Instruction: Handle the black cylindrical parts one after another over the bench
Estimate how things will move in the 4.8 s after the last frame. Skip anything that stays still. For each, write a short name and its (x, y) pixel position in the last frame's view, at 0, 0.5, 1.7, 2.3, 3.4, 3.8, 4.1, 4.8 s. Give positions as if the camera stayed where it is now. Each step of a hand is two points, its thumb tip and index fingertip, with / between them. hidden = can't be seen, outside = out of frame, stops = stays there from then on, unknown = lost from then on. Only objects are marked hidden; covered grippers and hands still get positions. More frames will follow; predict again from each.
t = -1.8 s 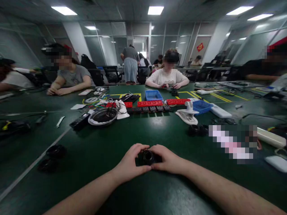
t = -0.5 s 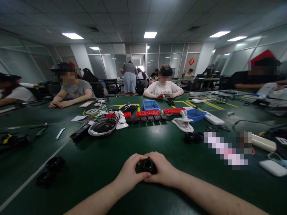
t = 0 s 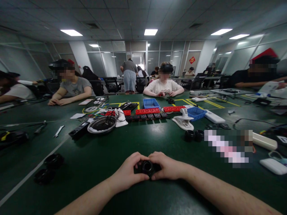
left hand: (147, 177)/(151, 162) (148, 173)/(147, 161) (148, 180)/(149, 164) (148, 177)/(148, 164) (147, 172)/(144, 163) (149, 181)/(147, 167) (148, 182)/(150, 164) (148, 175)/(147, 163)
right hand: (152, 183)/(144, 168) (146, 177)/(151, 165) (150, 183)/(150, 169) (149, 186)/(146, 168) (144, 176)/(150, 164) (151, 187)/(147, 171) (152, 185)/(145, 170) (143, 181)/(151, 166)

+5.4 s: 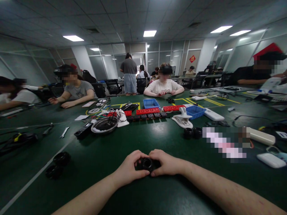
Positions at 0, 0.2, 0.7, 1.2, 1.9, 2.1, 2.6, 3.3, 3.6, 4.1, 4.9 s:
right hand: (152, 179)/(148, 166) (152, 178)/(146, 165) (150, 179)/(151, 164) (149, 178)/(147, 163) (152, 177)/(150, 164) (149, 177)/(152, 163) (153, 180)/(146, 165) (153, 180)/(149, 166) (144, 175)/(151, 162) (153, 181)/(145, 167) (149, 177)/(152, 164)

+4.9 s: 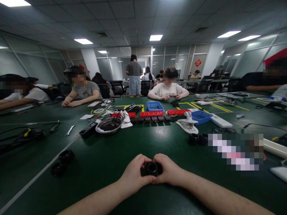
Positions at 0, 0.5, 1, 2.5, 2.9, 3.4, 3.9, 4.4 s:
black cylindrical threaded part: (152, 169) (151, 167) (151, 169) (154, 176) (155, 179) (155, 178) (156, 184) (156, 184)
left hand: (154, 179)/(152, 165) (151, 176)/(152, 163) (152, 178)/(154, 164) (155, 191)/(155, 172) (156, 196)/(158, 175) (157, 190)/(154, 175) (157, 198)/(159, 176) (158, 198)/(159, 180)
right hand: (151, 183)/(155, 169) (155, 184)/(150, 168) (156, 183)/(148, 168) (160, 194)/(154, 178) (161, 195)/(156, 180) (156, 188)/(160, 180) (163, 209)/(154, 182) (163, 205)/(156, 185)

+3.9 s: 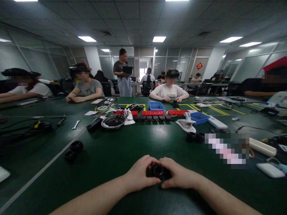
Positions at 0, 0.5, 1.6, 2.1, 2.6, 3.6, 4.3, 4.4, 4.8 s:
black cylindrical threaded part: (157, 171) (157, 172) (158, 174) (158, 173) (156, 168) (157, 172) (156, 166) (156, 167) (156, 169)
left hand: (158, 182)/(160, 165) (159, 182)/(160, 168) (159, 187)/(159, 171) (159, 187)/(161, 170) (158, 177)/(156, 164) (157, 184)/(159, 168) (158, 173)/(155, 162) (158, 177)/(156, 164) (156, 179)/(158, 165)
right hand: (163, 191)/(155, 170) (163, 188)/(157, 172) (165, 189)/(158, 174) (163, 189)/(157, 175) (153, 177)/(160, 169) (162, 187)/(158, 173) (155, 178)/(155, 161) (158, 183)/(153, 161) (160, 180)/(156, 170)

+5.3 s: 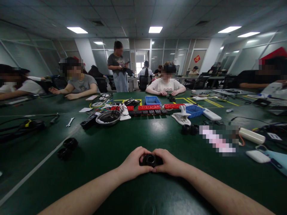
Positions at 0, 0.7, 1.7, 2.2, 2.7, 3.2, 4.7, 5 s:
left hand: (152, 170)/(151, 158) (151, 172)/(153, 158) (151, 168)/(149, 157) (152, 168)/(150, 156) (150, 167)/(151, 155) (151, 168)/(152, 152) (151, 167)/(150, 157) (151, 171)/(153, 157)
right hand: (153, 173)/(153, 162) (155, 176)/(151, 163) (148, 173)/(155, 161) (162, 139)/(162, 151) (159, 148)/(157, 142) (158, 146)/(161, 157) (148, 172)/(150, 158) (156, 174)/(151, 163)

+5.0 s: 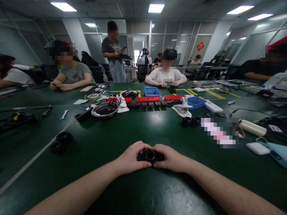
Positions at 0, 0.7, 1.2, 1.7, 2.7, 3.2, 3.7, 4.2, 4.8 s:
left hand: (150, 165)/(153, 151) (151, 162)/(150, 152) (150, 167)/(153, 154) (154, 168)/(152, 155) (151, 168)/(152, 154) (150, 160)/(149, 150) (150, 164)/(150, 150) (149, 164)/(152, 151) (150, 159)/(148, 149)
right hand: (155, 168)/(150, 157) (149, 165)/(153, 156) (154, 170)/(150, 159) (154, 170)/(152, 158) (154, 169)/(152, 160) (148, 164)/(153, 154) (150, 166)/(152, 156) (156, 166)/(150, 158) (148, 161)/(152, 152)

